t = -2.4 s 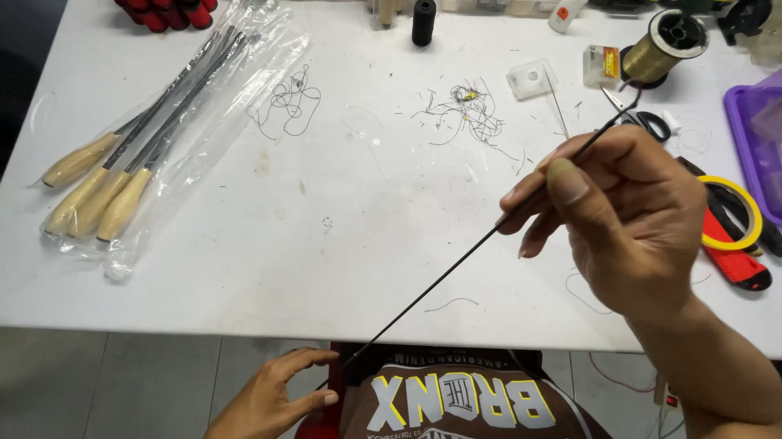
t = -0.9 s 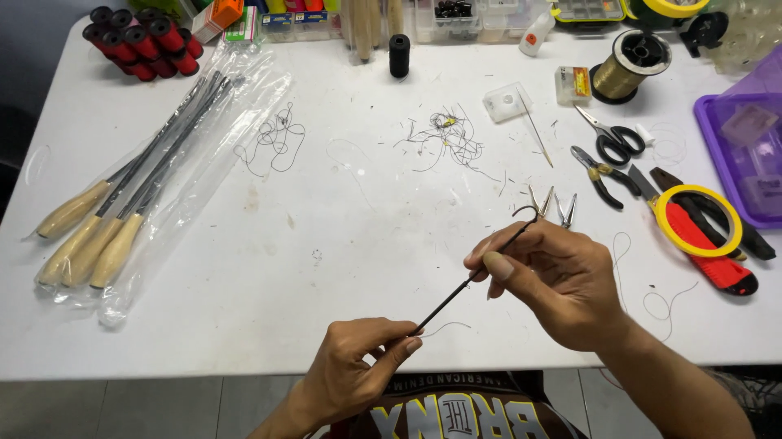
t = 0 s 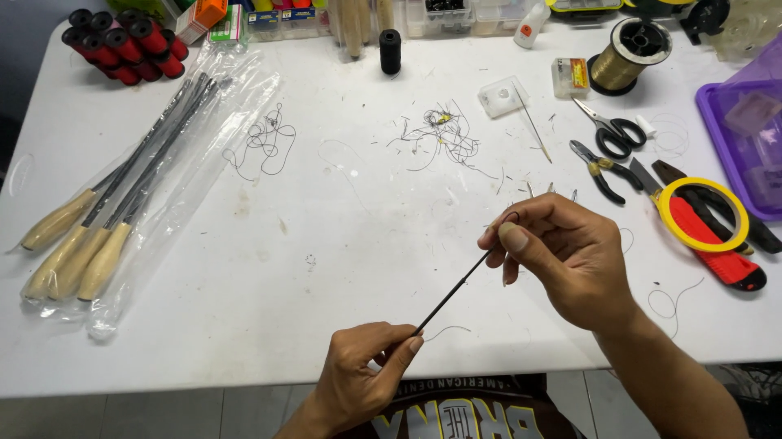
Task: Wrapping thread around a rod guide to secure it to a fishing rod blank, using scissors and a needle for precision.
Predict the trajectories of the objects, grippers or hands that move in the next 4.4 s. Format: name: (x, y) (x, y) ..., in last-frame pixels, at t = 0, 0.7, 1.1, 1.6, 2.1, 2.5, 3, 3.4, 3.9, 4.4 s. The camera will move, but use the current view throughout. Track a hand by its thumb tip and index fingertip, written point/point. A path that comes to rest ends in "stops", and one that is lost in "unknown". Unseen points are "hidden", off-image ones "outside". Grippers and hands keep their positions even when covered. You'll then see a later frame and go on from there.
black telescopic fishing rod: (437, 309) (428, 322) (417, 319) (408, 314) (407, 308) (427, 301) (430, 290) (427, 295) (424, 310) (373, 352)
long thin black thread: (654, 299) (654, 299) (654, 299) (585, 292) (592, 272) (620, 275) (590, 256) (598, 257) (568, 260) (543, 269)
left hand: (417, 340)/(421, 343) (427, 335)/(428, 331) (412, 334)/(418, 316) (405, 324)/(408, 302) (408, 315)/(409, 299) (427, 306)/(428, 302) (432, 293)/(433, 302) (429, 298)/(430, 308) (429, 313)/(431, 313) (313, 357)/(320, 344)
right hand: (509, 233)/(501, 234) (466, 286)/(458, 276) (605, 253)/(597, 242) (584, 285)/(588, 280) (613, 254)/(614, 258) (570, 251)/(556, 235) (529, 226)/(519, 189) (512, 224)/(505, 220) (501, 264)/(490, 250) (406, 313)/(398, 311)

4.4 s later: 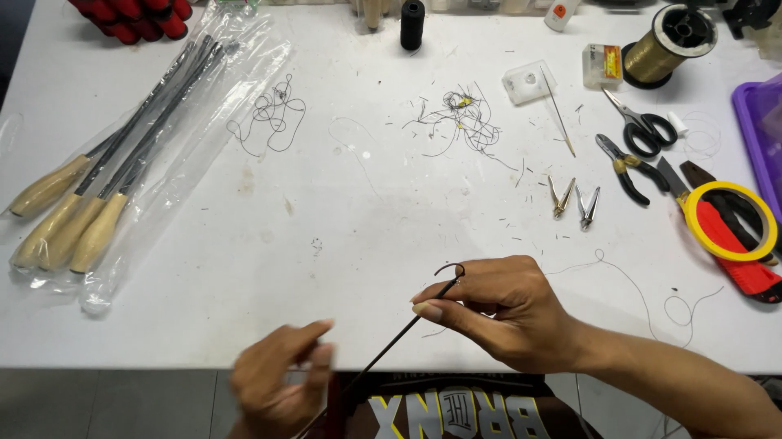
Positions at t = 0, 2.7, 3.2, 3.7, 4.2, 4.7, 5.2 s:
black telescopic fishing rod: (389, 348) (440, 236) (421, 253) (433, 242) (432, 251) stops
long thin black thread: (629, 283) (646, 273) (643, 274) (628, 273) stops
right hand: (425, 309)/(416, 305) (699, 31)/(676, 64) (662, 57)/(642, 80) (702, 37)/(681, 70) (668, 58)/(649, 88) (666, 54)/(651, 88) (644, 64)/(628, 94)

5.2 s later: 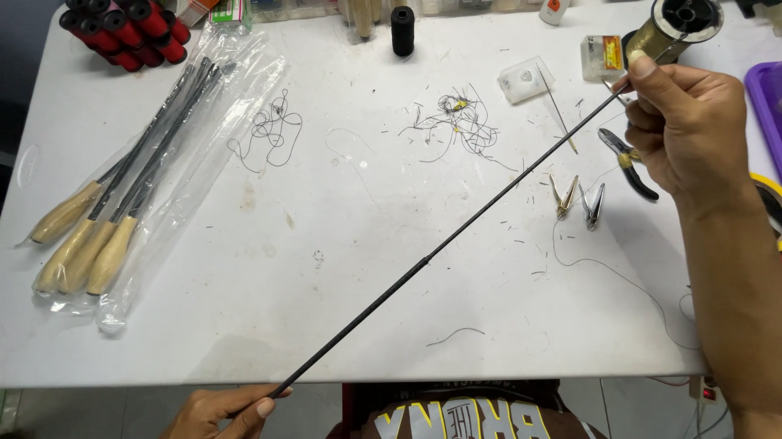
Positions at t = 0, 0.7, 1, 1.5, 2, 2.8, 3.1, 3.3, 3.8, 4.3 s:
black telescopic fishing rod: (428, 259) (389, 309) (393, 306) (400, 307) (401, 309) (430, 304) (468, 294) (487, 292) (470, 292) (463, 275)
long thin black thread: (621, 276) (682, 299) (680, 294) (689, 297) (689, 296) (677, 304) (568, 263) (589, 265) (689, 302) (631, 282)
left hand: (269, 399)/(288, 392) (317, 384)/(337, 385) (322, 381)/(345, 380) (341, 370)/(363, 373) (345, 370)/(367, 374) (420, 320)/(418, 352) (422, 307)/(433, 299) (413, 371)/(415, 339) (443, 348)/(450, 343) (469, 282)/(472, 264)
right hand: (632, 58)/(619, 89) (471, 220)/(461, 236) (505, 187)/(489, 204) (505, 198)/(489, 207) (494, 209)/(492, 220) (513, 185)/(494, 222) (555, 151)/(538, 191) (585, 130)/(567, 171) (532, 177)/(514, 215) (475, 228)/(491, 257)

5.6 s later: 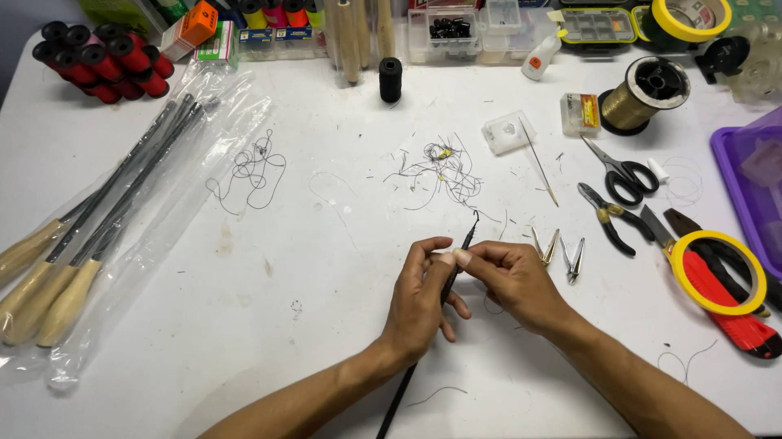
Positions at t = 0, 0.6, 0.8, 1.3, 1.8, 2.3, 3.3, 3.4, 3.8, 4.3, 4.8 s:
black telescopic fishing rod: (428, 327) (423, 330) (425, 329) (428, 335) (425, 341) (427, 347) (451, 340) (452, 339) (451, 340) (451, 341) (431, 347)
long thin black thread: (662, 356) (660, 349) (659, 344) (657, 350) (542, 313) (546, 322) (613, 357) (614, 358) (610, 353) stops
left hand: (447, 258)/(453, 245) (458, 269)/(463, 278) (458, 273)/(464, 277) (467, 275)/(451, 304) (463, 279)/(463, 284) (467, 287)/(474, 278) (465, 302)/(450, 264) (465, 302)/(451, 265) (465, 304)/(465, 276) (465, 304)/(470, 280) (464, 302)/(475, 275)
right hand: (458, 255)/(452, 273) (480, 240)/(462, 253) (470, 248)/(469, 264) (475, 254)/(476, 269) (526, 257)/(506, 214) (531, 260)/(530, 258) (491, 299)/(501, 299) (489, 300)/(499, 300) (485, 305)/(494, 302) (486, 302)/(495, 301) (496, 305)/(505, 252)

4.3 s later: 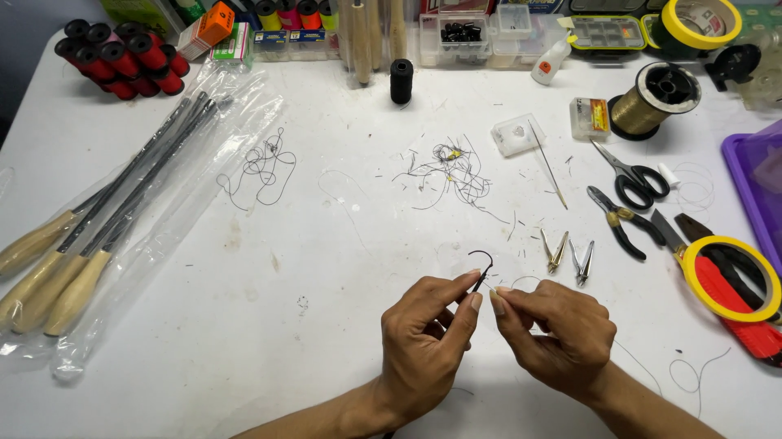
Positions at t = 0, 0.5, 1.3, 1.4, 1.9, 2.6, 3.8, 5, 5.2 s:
black telescopic fishing rod: (459, 335) (438, 342) (443, 350) (444, 350) (447, 358) (446, 359) (446, 356) (442, 357) (440, 357)
left hand: (474, 299)/(479, 275) (473, 297)/(484, 270) (475, 298)/(493, 285) (476, 299)/(494, 288) (486, 307)/(501, 295) (485, 287)/(491, 298) (476, 285)/(480, 297) (475, 284)/(476, 297) (472, 283)/(474, 294)
right hand: (495, 298)/(504, 296) (505, 302)/(515, 248) (515, 295)/(493, 264) (514, 293)/(492, 272) (503, 293)/(496, 282) (498, 290)/(495, 281) (515, 299)/(506, 285) (502, 294)/(502, 294) (496, 300)/(495, 301)

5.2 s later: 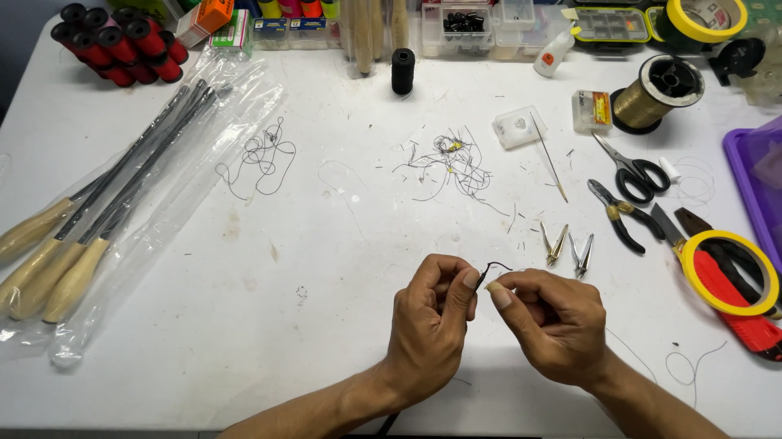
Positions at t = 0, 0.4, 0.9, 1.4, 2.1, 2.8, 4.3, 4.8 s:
black telescopic fishing rod: (440, 348) (441, 349) (443, 348) (451, 334) (449, 332) (434, 337) stops
left hand: (474, 273)/(475, 285) (476, 275)/(477, 288) (475, 273)/(478, 285) (483, 298)/(469, 272) (484, 291)/(488, 267) (473, 284)/(482, 264) (471, 284)/(480, 279) (477, 287)/(483, 286)
right hand: (497, 292)/(495, 292) (497, 295)/(491, 296) (493, 291)/(487, 293) (495, 287)/(489, 285) (500, 281)/(494, 280) (510, 284)/(509, 294) (517, 281)/(518, 292) (518, 282)/(518, 291)

